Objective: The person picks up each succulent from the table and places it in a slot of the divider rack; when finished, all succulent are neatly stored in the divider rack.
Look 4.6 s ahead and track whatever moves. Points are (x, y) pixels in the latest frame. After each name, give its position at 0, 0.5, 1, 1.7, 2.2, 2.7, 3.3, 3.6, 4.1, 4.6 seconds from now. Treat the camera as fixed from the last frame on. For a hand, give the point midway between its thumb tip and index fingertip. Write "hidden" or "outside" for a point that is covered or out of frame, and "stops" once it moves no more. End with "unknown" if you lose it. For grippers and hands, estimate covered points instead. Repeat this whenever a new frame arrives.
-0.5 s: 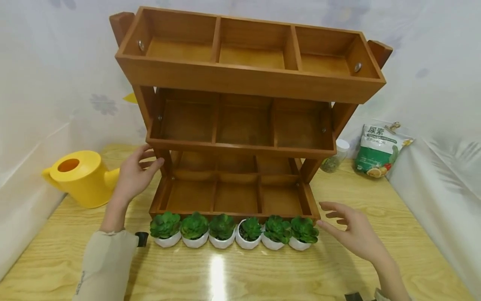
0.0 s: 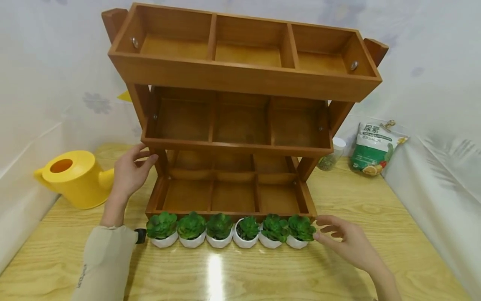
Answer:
green succulent in white pot: (299, 232) (299, 232) (298, 233) (301, 235) (302, 238) (313, 226) (301, 198) (293, 193) (283, 186) (276, 190)
right hand: (316, 227) (304, 235) (297, 232) (298, 232) (302, 236) (314, 221) (303, 193) (296, 189) (287, 181) (280, 185)

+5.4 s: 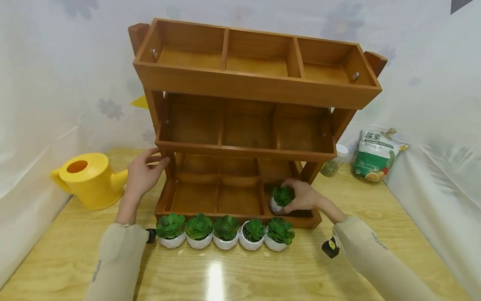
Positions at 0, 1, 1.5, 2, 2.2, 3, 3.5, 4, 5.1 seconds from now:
green succulent in white pot: (279, 235) (279, 235) (279, 235) (279, 235) (279, 234) (280, 238) (279, 241) (282, 236) (286, 224)
right hand: (283, 200) (295, 201) (299, 222) (289, 231) (284, 234) (280, 238) (280, 241) (281, 236) (289, 223)

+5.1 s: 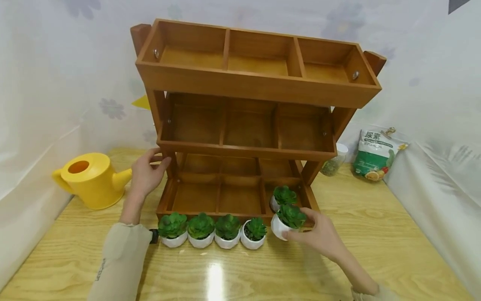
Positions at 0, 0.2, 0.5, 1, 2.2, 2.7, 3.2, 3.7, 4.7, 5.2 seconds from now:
green succulent in white pot: (288, 222) (287, 216) (282, 206) (268, 195) (238, 192) (236, 195) stops
right hand: (290, 222) (289, 215) (287, 205) (275, 193) (241, 192) (240, 193) (240, 197) (245, 190) (262, 216) (260, 231)

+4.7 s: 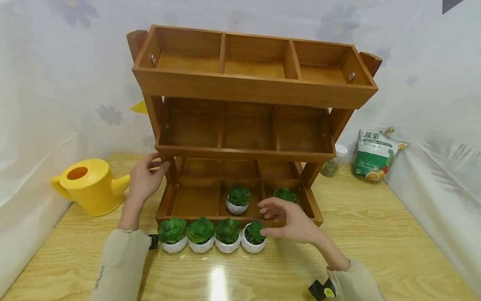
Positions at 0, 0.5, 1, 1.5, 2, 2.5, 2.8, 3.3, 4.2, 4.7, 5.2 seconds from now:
small spiky succulent in white pot: (254, 237) (255, 236) (255, 241) (255, 244) (254, 243) (254, 243) (255, 244) (257, 244) (243, 206) (223, 200) (211, 194)
right hand: (262, 219) (260, 234) (262, 239) (256, 243) (255, 244) (255, 244) (255, 246) (258, 242) (246, 208) (225, 200) (212, 196)

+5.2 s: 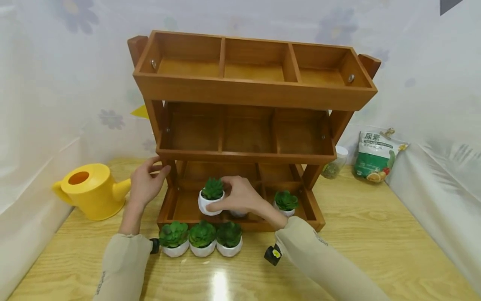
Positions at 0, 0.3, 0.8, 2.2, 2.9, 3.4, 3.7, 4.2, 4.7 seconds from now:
small spiky succulent in white pot: (212, 197) (200, 195) (192, 195) (194, 204) stops
right hand: (213, 199) (201, 193) (191, 192) (191, 201) (211, 210) (235, 231) (242, 235) (234, 238) (232, 244)

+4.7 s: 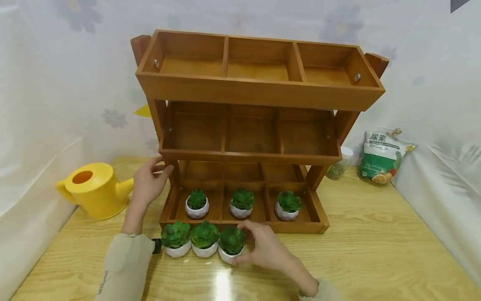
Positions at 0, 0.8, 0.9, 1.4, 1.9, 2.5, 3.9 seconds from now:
dark green succulent in white pot: (232, 244) (233, 248) (234, 248) (234, 242) (248, 208) (268, 164) (300, 126)
right hand: (235, 246) (233, 251) (233, 252) (237, 240) (252, 208) (271, 165) (302, 117)

